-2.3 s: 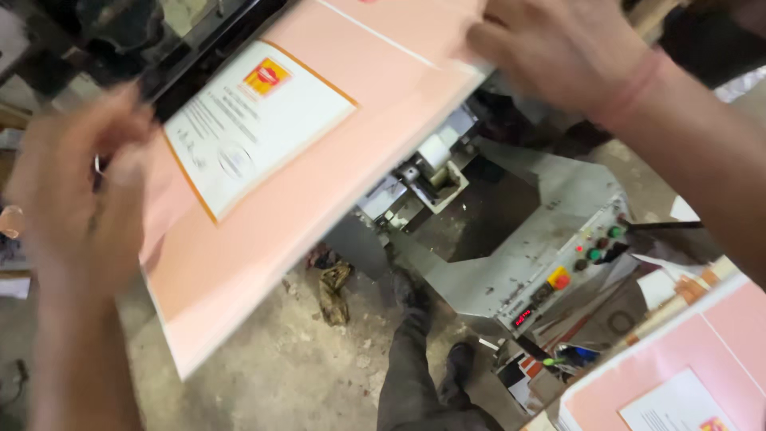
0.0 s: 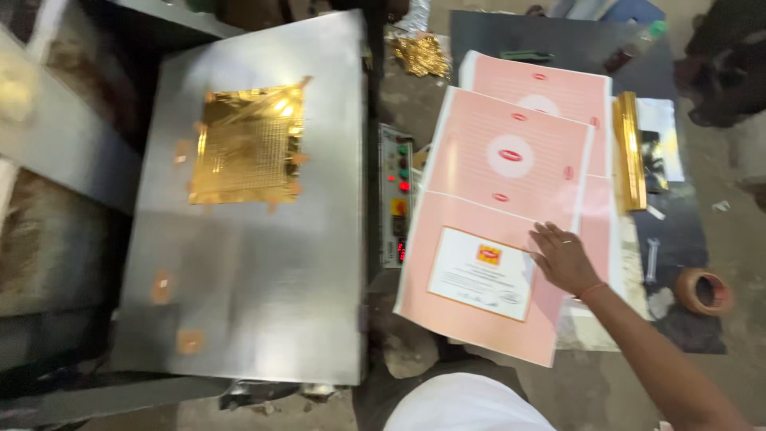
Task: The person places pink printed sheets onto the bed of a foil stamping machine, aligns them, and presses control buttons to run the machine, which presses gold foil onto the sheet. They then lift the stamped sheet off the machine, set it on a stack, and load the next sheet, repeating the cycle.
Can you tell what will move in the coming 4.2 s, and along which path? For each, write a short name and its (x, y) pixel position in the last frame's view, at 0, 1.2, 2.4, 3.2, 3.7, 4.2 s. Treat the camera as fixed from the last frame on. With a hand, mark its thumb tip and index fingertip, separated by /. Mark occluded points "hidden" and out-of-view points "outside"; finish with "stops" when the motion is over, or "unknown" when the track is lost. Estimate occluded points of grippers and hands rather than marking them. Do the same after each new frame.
pink printed sheet: (497, 215) (473, 253) (320, 213) (354, 224) (312, 249) (309, 237)
right hand: (531, 252)/(529, 228) (470, 210)/(485, 181) (373, 197)/(351, 170) (443, 230)/(424, 207) (521, 163)/(523, 151) (438, 204)/(444, 194)

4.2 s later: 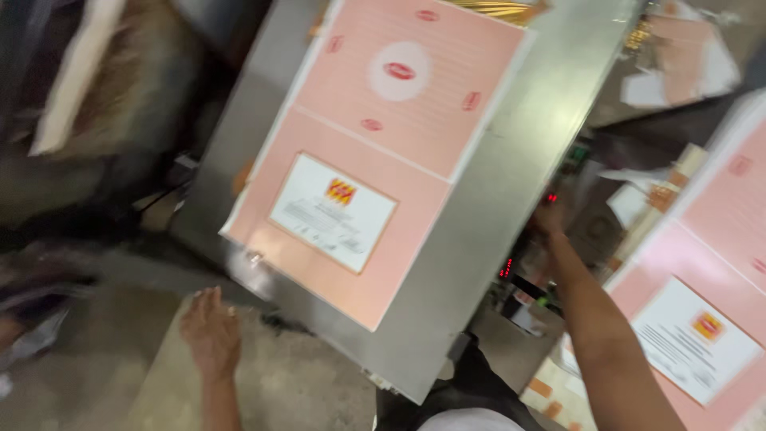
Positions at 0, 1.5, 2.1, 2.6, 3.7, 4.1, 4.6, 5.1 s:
pink printed sheet: (712, 275) (712, 275) (667, 210) (684, 225) (377, 118) hidden hidden hidden
left hand: (231, 308)/(216, 290) (446, 255)/(441, 229) (499, 225)/(496, 197) (520, 266)/(542, 245) (232, 211)/(220, 196) (166, 253)/(146, 215) (482, 264)/(468, 225) (530, 247)/(553, 227)
right hand: (519, 183)/(530, 175) (558, 259)/(559, 258) (572, 201)/(572, 200) (682, 92)/(728, 52) (598, 98)/(608, 100) (626, 257)/(617, 248) (542, 233)/(546, 233) (621, 170)/(628, 165)

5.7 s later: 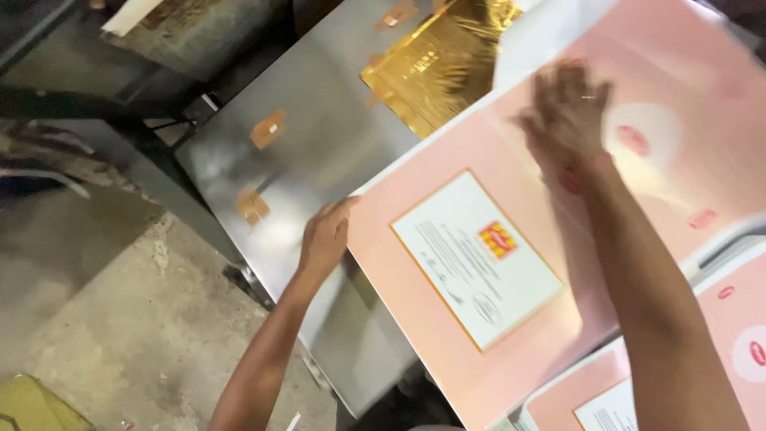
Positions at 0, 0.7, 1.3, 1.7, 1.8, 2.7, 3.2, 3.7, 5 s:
pink printed sheet: (557, 204) (397, 136) hidden hidden hidden hidden hidden hidden hidden
pink printed sheet: (730, 347) (730, 347) (730, 347) (730, 347) (730, 347) (541, 198) (418, 174) hidden outside
pink printed sheet: hidden hidden hidden hidden hidden (700, 364) (700, 364) (700, 364) (651, 340)
left hand: (343, 216)/(355, 199) (227, 175)/(215, 157) (319, 257)/(334, 241) (446, 308)/(447, 270) (450, 298)/(459, 269) (337, 216)/(350, 199) (237, 212)/(236, 191) (174, 156)/(168, 126) (481, 327)/(508, 315)
right hand: (518, 115)/(544, 68) (564, 158)/(573, 162) (512, 357)/(512, 349) (502, 295)/(503, 298) (500, 288)/(500, 293) (519, 114)/(543, 71) (427, 121)/(437, 99) (615, 282)/(646, 268) (663, 221)/(705, 200)

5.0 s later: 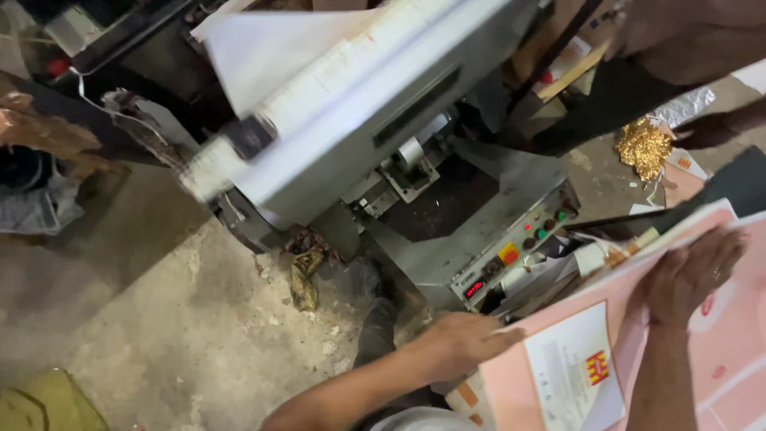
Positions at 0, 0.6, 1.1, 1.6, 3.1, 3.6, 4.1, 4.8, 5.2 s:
pink printed sheet: (646, 335) (479, 192) (402, 173) hidden (517, 67) hidden hidden hidden hidden
pink printed sheet: hidden (674, 339) (674, 339) (674, 339) (549, 217) (438, 208) (326, 99) stops
pink printed sheet: hidden hidden hidden hidden (671, 341) (671, 341) (671, 341) (671, 341) (643, 346)
left hand: (488, 348)/(514, 334) (325, 249)/(333, 232) (258, 195)/(244, 177) (359, 255)/(364, 237) (357, 241)/(368, 224) (271, 246)/(269, 230) (168, 157)/(178, 142) (465, 328)/(464, 289) (478, 332)/(501, 318)
right hand: (673, 246)/(713, 225) (458, 149)/(473, 128) (520, 157)/(534, 161) (556, 350)/(555, 346) (529, 146)/(550, 103) (415, 151)/(421, 126) (605, 288)/(612, 296) (523, 302)/(524, 305) (565, 305)/(567, 296)

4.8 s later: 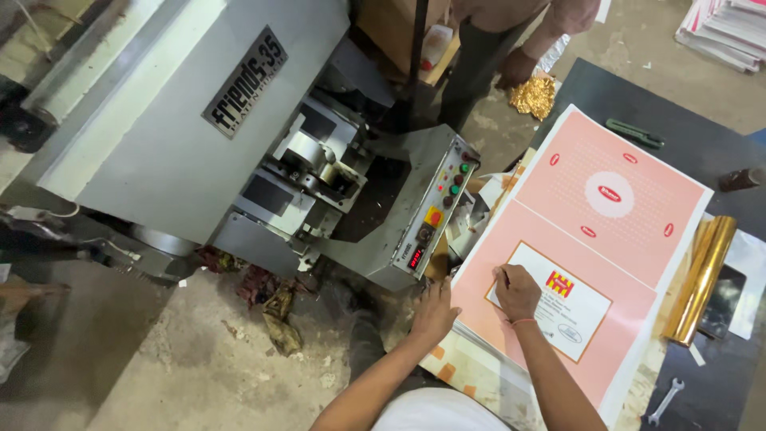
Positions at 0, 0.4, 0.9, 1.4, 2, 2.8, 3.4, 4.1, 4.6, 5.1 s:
pink printed sheet: (583, 249) (585, 249) (504, 172) (405, 192) (264, 162) (264, 162) (264, 162) hidden hidden hidden
pink printed sheet: hidden hidden (589, 232) (589, 232) (589, 232) (589, 232) (575, 250) (415, 183) (338, 185) (295, 169)
left hand: (459, 312)/(445, 276) (469, 309)/(485, 287) (355, 282)/(363, 251) (278, 304)/(275, 282) (125, 253)/(134, 241) (445, 312)/(437, 279) (448, 316)/(471, 294) (293, 292)/(293, 274) (207, 275)/(191, 268) (303, 282)/(310, 266)
right hand: (499, 265)/(501, 268) (534, 253)/(533, 245) (505, 104)/(526, 55) (353, 166)/(351, 139) (531, 205)/(540, 207) (499, 256)/(498, 258) (585, 164)/(616, 129) (376, 166)/(380, 145) (437, 138)/(448, 130) (542, 310)/(540, 305)

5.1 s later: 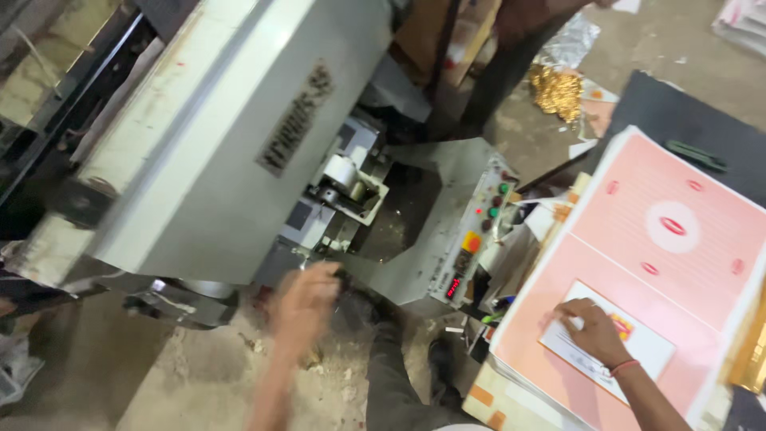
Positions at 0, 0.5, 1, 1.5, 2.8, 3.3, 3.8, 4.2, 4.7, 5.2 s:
pink printed sheet: (308, 171) (249, 151) (168, 123) (168, 123) hidden hidden hidden hidden hidden hidden
pink printed sheet: (640, 285) (640, 285) (635, 272) (459, 181) hidden hidden (197, 127) (197, 127) hidden hidden
pink printed sheet: hidden hidden hidden (641, 264) (641, 264) (641, 264) (625, 271) (492, 178) (404, 209) (247, 170)
left hand: (321, 292)/(327, 275) (472, 316)/(462, 281) (502, 310)/(521, 290) (336, 281)/(343, 260) (337, 290)/(336, 264) (459, 327)/(452, 292) (496, 331)/(513, 308) (346, 278)/(345, 257) (260, 308)/(254, 292) (147, 279)/(128, 252)
right hand: (560, 313)/(557, 308) (522, 266)/(523, 266) (609, 193)/(630, 169) (437, 145)/(435, 108) (505, 326)/(502, 324) (521, 283)/(515, 270) (636, 159)/(662, 125) (450, 141)/(449, 105) (375, 164)/(372, 146) (570, 223)/(556, 216)

